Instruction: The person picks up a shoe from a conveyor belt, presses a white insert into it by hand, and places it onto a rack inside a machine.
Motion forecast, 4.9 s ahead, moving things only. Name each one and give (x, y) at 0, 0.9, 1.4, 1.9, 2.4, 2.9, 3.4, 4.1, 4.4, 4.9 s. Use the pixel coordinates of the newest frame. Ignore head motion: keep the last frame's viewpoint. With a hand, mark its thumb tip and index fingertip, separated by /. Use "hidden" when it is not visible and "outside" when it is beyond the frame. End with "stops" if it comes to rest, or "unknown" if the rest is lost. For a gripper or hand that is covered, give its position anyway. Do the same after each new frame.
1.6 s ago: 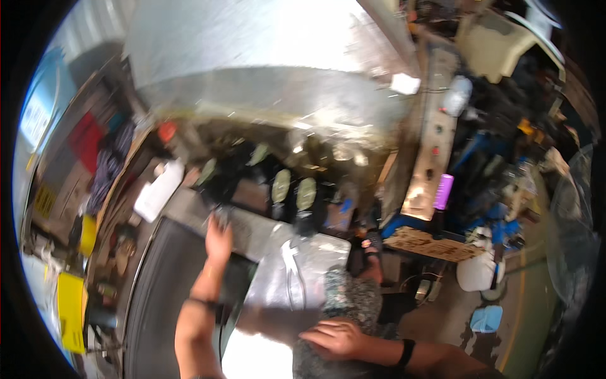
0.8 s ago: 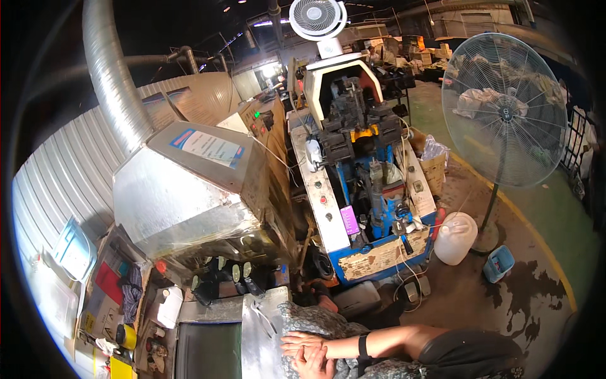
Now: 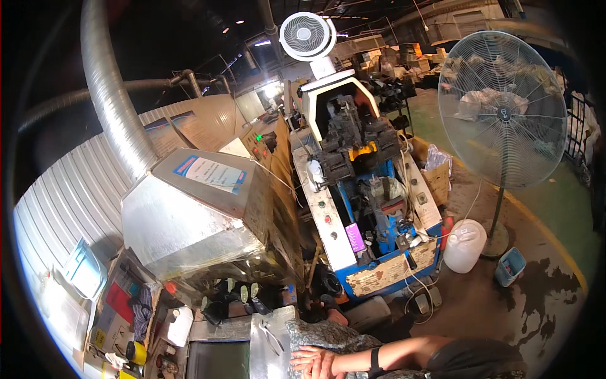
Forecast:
black shoe with white insole: hidden hidden hidden hidden outside (323, 378) (326, 373) (324, 373) (308, 370) (310, 371)
left hand: (340, 371)/(329, 357) (343, 375)/(332, 361) outside unknown
right hand: (297, 364)/(289, 355) (316, 377)/(301, 371) (312, 365)/(307, 362) (307, 369)/(303, 366) (254, 354)/(244, 337) (308, 375)/(292, 364) (307, 367)/(292, 353) (342, 346)/(341, 356) (324, 357)/(324, 345) (335, 368)/(332, 352)

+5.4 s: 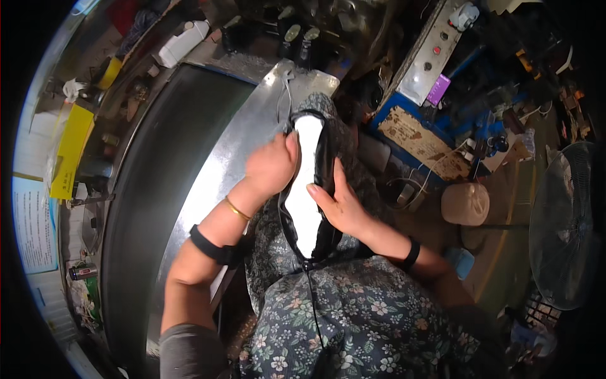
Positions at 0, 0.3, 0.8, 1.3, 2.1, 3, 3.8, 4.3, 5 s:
black shoe with white insole: (309, 185) (313, 187) (324, 200) (321, 190) (362, 194) (338, 58) (323, 46) stops
left hand: (294, 142)/(280, 139) (291, 180)/(279, 163) (311, 141)/(328, 133) (324, 165)/(321, 136) (372, 197)/(353, 138) (269, 152)/(264, 136) (273, 145)/(267, 129) (269, 180)/(262, 162) (217, 210)/(203, 190)
right hand: (311, 189)/(334, 161) (317, 198)/(339, 162) (351, 171)/(348, 155) (332, 149)/(315, 144) (380, 147)/(364, 124) (329, 75)/(353, 64) (333, 150)/(328, 149) (310, 182)/(315, 181) (314, 179)/(317, 180)

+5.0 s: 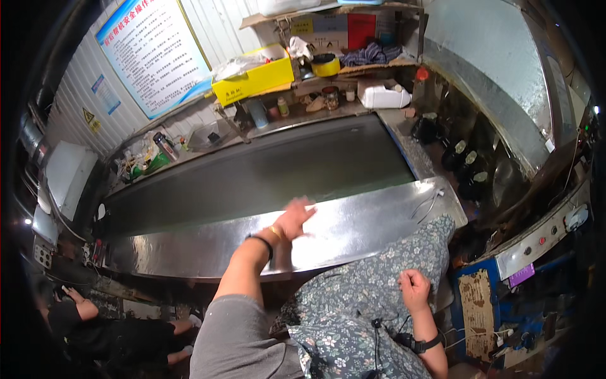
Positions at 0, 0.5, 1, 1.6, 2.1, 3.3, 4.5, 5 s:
black shoe with white insole: hidden hidden (192, 201) (208, 208) (408, 254) (423, 291) (409, 274) (403, 277)
left hand: (311, 232)/(315, 210) (315, 264)/(317, 242) (234, 213)/(220, 197) (212, 214)/(211, 220) (343, 290)/(353, 264) (433, 262)/(436, 244) (417, 243)/(402, 246) (400, 263)/(402, 244)
right hand: (402, 274)/(402, 277) (401, 274)/(402, 276) (400, 279)/(402, 278) (390, 273)/(393, 273) (440, 222)/(448, 202) (447, 292)/(436, 287) (404, 282)/(423, 283) (399, 287)/(423, 278)

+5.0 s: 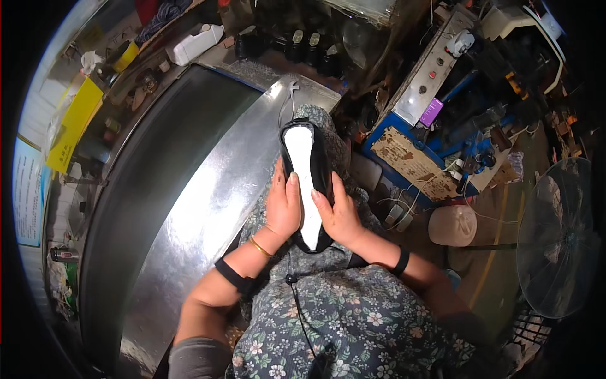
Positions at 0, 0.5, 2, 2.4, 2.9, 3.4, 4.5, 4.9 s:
black shoe with white insole: (306, 185) (324, 200) (393, 212) (312, 159) (263, 46) stops
left hand: (293, 174)/(284, 155) (318, 139)/(322, 133) (368, 239)/(385, 203) (254, 155)/(248, 140) (256, 157)/(250, 144) (255, 149)/(249, 137) outside (333, 358)/(312, 356)
right hand: (313, 196)/(331, 172) (354, 173)/(342, 174) (408, 202)/(387, 191) (367, 150)/(353, 145) (236, 114)/(231, 112) (292, 200)/(288, 193) stops

